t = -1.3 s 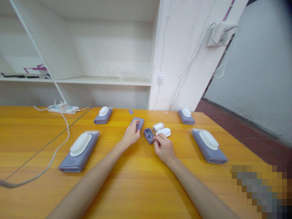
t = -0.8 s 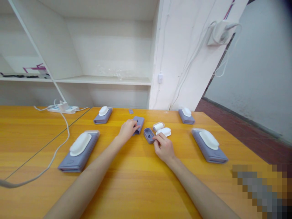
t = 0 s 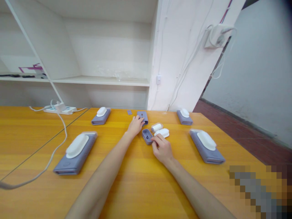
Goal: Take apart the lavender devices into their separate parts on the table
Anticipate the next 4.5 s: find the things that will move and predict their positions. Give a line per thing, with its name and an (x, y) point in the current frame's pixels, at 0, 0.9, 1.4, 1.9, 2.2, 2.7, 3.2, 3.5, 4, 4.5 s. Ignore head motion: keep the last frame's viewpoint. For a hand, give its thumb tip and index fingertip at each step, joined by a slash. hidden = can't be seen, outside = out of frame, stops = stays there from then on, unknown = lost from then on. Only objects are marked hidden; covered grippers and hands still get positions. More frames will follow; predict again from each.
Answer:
white roller: (156, 127) (156, 127) (158, 126) (157, 118) (145, 114) (143, 113) (144, 112) (144, 111) (144, 112) (145, 115)
white oval brush cover: (162, 133) (162, 133) (162, 133) (162, 133) (162, 133) (162, 133) (161, 133) (161, 132) (162, 129) (161, 121)
left hand: (144, 122)/(144, 119) (148, 120)/(146, 119) (156, 129)/(157, 125) (154, 121)/(155, 117) (143, 117)/(143, 112) (140, 113)/(141, 112) (139, 112)/(141, 110) (140, 112)/(141, 110) (140, 113)/(141, 111) (140, 116)/(142, 114)
right hand: (155, 142)/(151, 142) (155, 142)/(151, 142) (154, 141)/(150, 142) (155, 141)/(151, 142) (155, 141)/(151, 141) (156, 140)/(153, 140) (160, 138)/(159, 132) (160, 137)/(159, 133) (161, 134)/(162, 132) (161, 124)/(163, 122)

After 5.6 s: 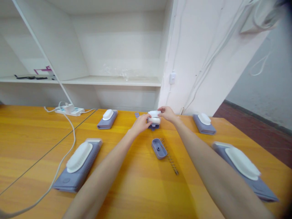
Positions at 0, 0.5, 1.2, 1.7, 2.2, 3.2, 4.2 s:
lavender oval end cap: (159, 148) (159, 148) (159, 148) (159, 148) (159, 148) (159, 148) (142, 127)
metal coil spring: (170, 157) (170, 157) (170, 157) (170, 154) (169, 149) (168, 145) (165, 124)
small flat lavender clip: (137, 115) (137, 115) (137, 115) (138, 119) (138, 120) (136, 123) (136, 122)
left hand: (152, 123)/(152, 118) (151, 122)/(151, 117) (139, 120)/(138, 119) (140, 121)/(137, 121) (140, 122)/(137, 122) (142, 128)/(139, 128) (145, 134)/(143, 134)
right hand: (159, 115)/(157, 111) (157, 115)/(154, 111) (165, 134)/(163, 133) (165, 137)/(164, 136) (165, 138)/(164, 132) (168, 140)/(166, 138) (165, 130)/(166, 122)

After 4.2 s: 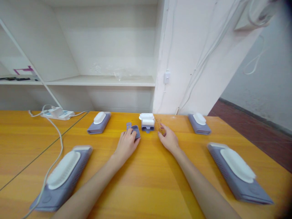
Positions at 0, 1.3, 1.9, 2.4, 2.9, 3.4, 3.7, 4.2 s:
lavender oval end cap: (136, 131) (138, 124) stops
small flat lavender clip: (129, 126) (130, 133) (148, 142) (151, 137) stops
left hand: (139, 138)/(136, 138) (139, 145)/(136, 137) (145, 147)/(147, 146) (145, 143)/(151, 141) (148, 143)/(152, 138) (138, 140)/(135, 143) (132, 140)/(128, 144) (134, 143)/(129, 148)
right hand: (159, 132)/(160, 124) (157, 133)/(159, 123) (159, 133)/(160, 124) (159, 133)/(160, 124) (160, 133)/(160, 124) (162, 138)/(161, 131) (167, 143)/(165, 135) (173, 144)/(170, 138)

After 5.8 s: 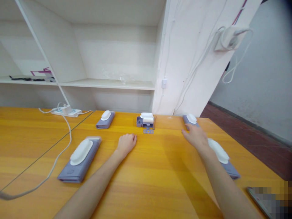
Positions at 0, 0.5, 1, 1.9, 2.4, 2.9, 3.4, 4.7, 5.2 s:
lavender device with white oval brush: (222, 158) hidden hidden (147, 143) (147, 142) (147, 143) (147, 143) (143, 139) (144, 141)
left hand: (136, 136)/(133, 140) (136, 135)/(133, 140) (160, 168)/(156, 147) (147, 143)/(145, 134) (149, 146)/(143, 132) (149, 146)/(141, 130) (148, 142)/(141, 133) (143, 137)/(136, 131) (144, 140)/(138, 131)

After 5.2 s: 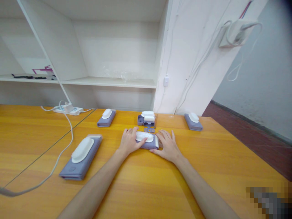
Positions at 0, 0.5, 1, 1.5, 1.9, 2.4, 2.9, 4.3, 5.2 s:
translucent white end cap: (156, 141) (157, 144) (157, 144) (158, 145) (157, 143) (158, 145) (158, 145) (170, 136) (162, 139)
right hand: (152, 151)/(155, 135) (151, 152)/(157, 140) (150, 153)/(157, 140) (150, 153)/(157, 142) (150, 152)/(157, 140) (150, 153)/(158, 142) (150, 153)/(158, 142) (168, 134)/(169, 128) (158, 138)/(162, 130)

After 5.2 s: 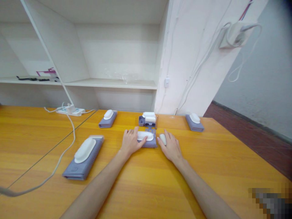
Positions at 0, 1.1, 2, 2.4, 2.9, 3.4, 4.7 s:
left hand: (146, 137)/(139, 130) (146, 137)/(140, 129) (147, 138)/(141, 130) (148, 140)/(142, 130) (151, 145)/(145, 134) (155, 148)/(145, 131) (155, 145)/(144, 128)
right hand: (159, 139)/(163, 131) (162, 142)/(163, 129) (154, 146)/(156, 131) (152, 149)/(153, 135) (151, 154)/(153, 139) (151, 151)/(153, 135) (152, 148)/(153, 135)

